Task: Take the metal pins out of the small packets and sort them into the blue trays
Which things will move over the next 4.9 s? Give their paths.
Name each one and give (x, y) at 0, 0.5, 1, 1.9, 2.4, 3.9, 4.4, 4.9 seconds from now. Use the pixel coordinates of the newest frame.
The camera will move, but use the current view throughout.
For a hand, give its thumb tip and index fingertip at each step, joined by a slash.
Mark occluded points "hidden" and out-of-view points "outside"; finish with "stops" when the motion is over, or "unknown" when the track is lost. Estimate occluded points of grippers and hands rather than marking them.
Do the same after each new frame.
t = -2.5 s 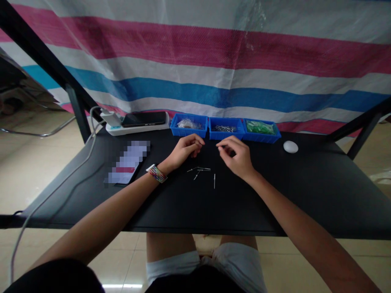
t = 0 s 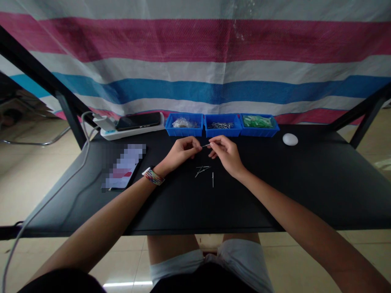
thin metal pin: (206, 146) (205, 147) (203, 145) (221, 125) hidden hidden hidden hidden
thin metal pin: (203, 167) (203, 167) (203, 167) (203, 167) (203, 167) (206, 150) stops
right hand: (209, 142)/(209, 144) (209, 146)/(211, 150) (207, 147)/(209, 146) (225, 125)/(224, 127) (211, 152)/(208, 154) (209, 150)/(213, 151) (211, 143)/(210, 152) (209, 149)/(211, 148)

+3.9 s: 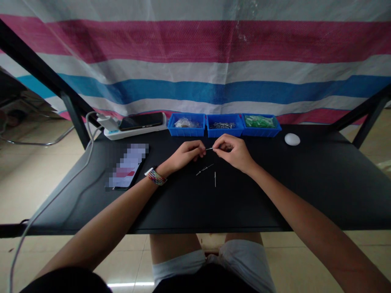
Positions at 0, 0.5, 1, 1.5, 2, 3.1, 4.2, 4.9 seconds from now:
thin metal pin: (209, 149) (209, 148) (208, 148) (210, 148) (226, 131) hidden hidden hidden
thin metal pin: (215, 179) (215, 179) (215, 179) (215, 179) (215, 179) (215, 179) (212, 172) (210, 148)
right hand: (213, 149)/(216, 150) (214, 142)/(213, 152) (212, 148)/(214, 147) (215, 144)/(215, 144) (225, 133)/(229, 132) (220, 141)/(216, 143) (217, 168)/(216, 169) (215, 150)/(215, 148)

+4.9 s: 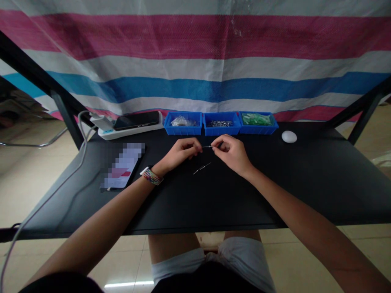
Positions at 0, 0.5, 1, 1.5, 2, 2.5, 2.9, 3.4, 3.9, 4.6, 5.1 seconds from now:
thin metal pin: (205, 165) (205, 165) (205, 165) (205, 165) (205, 165) (205, 165) (205, 167) (208, 159) (206, 147) stops
left hand: (201, 149)/(201, 153) (200, 148)/(199, 151) (198, 144)/(200, 151) (204, 149)/(202, 151) (205, 151)/(200, 148) (199, 147)/(200, 143) (199, 147)/(200, 143) (199, 147)/(200, 145) (199, 145)/(202, 150) (201, 146)/(197, 149) (197, 144)/(199, 150)
right hand: (212, 148)/(212, 146) (209, 144)/(211, 152) (210, 147)/(214, 147) (209, 148)/(213, 145) (210, 147)/(213, 149) (230, 125)/(229, 123) (205, 170)/(203, 171) (212, 162)/(203, 161) (211, 144)/(210, 143) (214, 139)/(213, 149) (210, 147)/(213, 147)

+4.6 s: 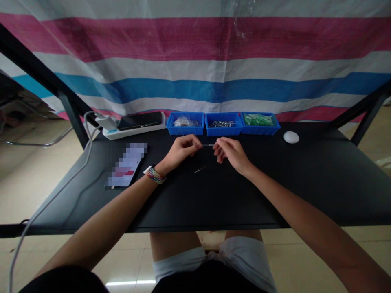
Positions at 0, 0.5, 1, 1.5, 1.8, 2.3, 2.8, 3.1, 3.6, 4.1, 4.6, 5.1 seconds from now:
thin metal pin: (207, 146) (207, 146) (207, 146) (208, 148) (216, 136) hidden hidden hidden hidden hidden hidden hidden
thin metal pin: (200, 169) (200, 169) (200, 169) (200, 169) (200, 169) (200, 169) (203, 157) (205, 149) (207, 143) stops
left hand: (203, 146)/(199, 149) (199, 144)/(201, 150) (205, 148)/(200, 149) (205, 150)/(199, 149) (207, 151)/(202, 146) (205, 150)/(203, 148) (198, 139)/(201, 143) (200, 141)/(204, 150) (203, 147)/(202, 151) (202, 144)/(201, 150) (205, 148)/(200, 149) (205, 147)/(200, 149)
right hand: (216, 139)/(214, 149) (212, 147)/(214, 147) (212, 148)/(214, 141) (211, 148)/(214, 148) (219, 135)/(222, 136) (222, 142)/(218, 143) (199, 167)/(198, 171) (209, 149)/(213, 149) (214, 138)/(213, 145) (209, 146)/(210, 146) (210, 142)/(212, 149) (210, 144)/(211, 143)

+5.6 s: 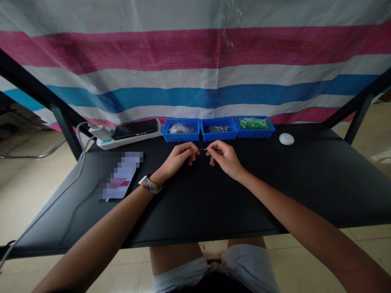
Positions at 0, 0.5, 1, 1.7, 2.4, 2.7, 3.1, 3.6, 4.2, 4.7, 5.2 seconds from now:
blue plastic tray: (181, 131) (181, 131) (181, 131) (181, 130) (183, 145) (188, 173) (198, 175) (231, 164) (253, 149) (232, 159) (235, 154)
bunch of small clear packets: (181, 129) (181, 129) (181, 129) (180, 128) (185, 146) (190, 177) (199, 177) (233, 166) (257, 157) (233, 174) (230, 174)
left hand: (198, 149)/(199, 155) (200, 153)/(198, 156) (202, 154)/(198, 156) (188, 146)/(191, 141) (188, 155)/(188, 154) (192, 161)/(190, 147) (199, 171)/(196, 155) (238, 161)/(230, 144) (260, 150)/(263, 134) (228, 162)/(228, 151) (213, 170)/(220, 154)
right hand: (206, 148)/(208, 151) (206, 153)/(207, 150) (209, 147)/(213, 147) (227, 139)/(221, 132) (213, 158)/(209, 163) (217, 154)/(211, 158) (211, 166)/(206, 172) (242, 157)/(233, 155) (261, 144)/(253, 142) (229, 164)/(224, 138) (232, 162)/(223, 136)

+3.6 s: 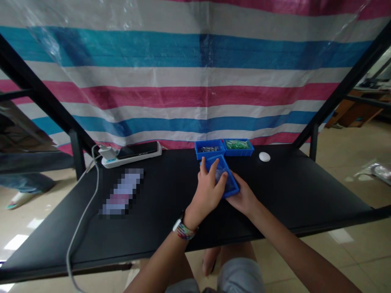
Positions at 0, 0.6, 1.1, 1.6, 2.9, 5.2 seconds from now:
blue plastic tray: (221, 177) (237, 164) (221, 172) (222, 167) (243, 145) hidden
bunch of small clear packets: (222, 178) (241, 170) (223, 186) (221, 186) (222, 189) (213, 192)
left hand: (225, 173)/(219, 160) (241, 164)/(243, 152) (218, 175)/(218, 167) (206, 184)/(212, 170) (231, 198)/(229, 185) unknown
right hand: (228, 170)/(222, 170) (242, 160)/(236, 158) (218, 176)/(214, 156) (221, 175)/(213, 154) (253, 140)/(242, 139) (222, 162)/(215, 150)

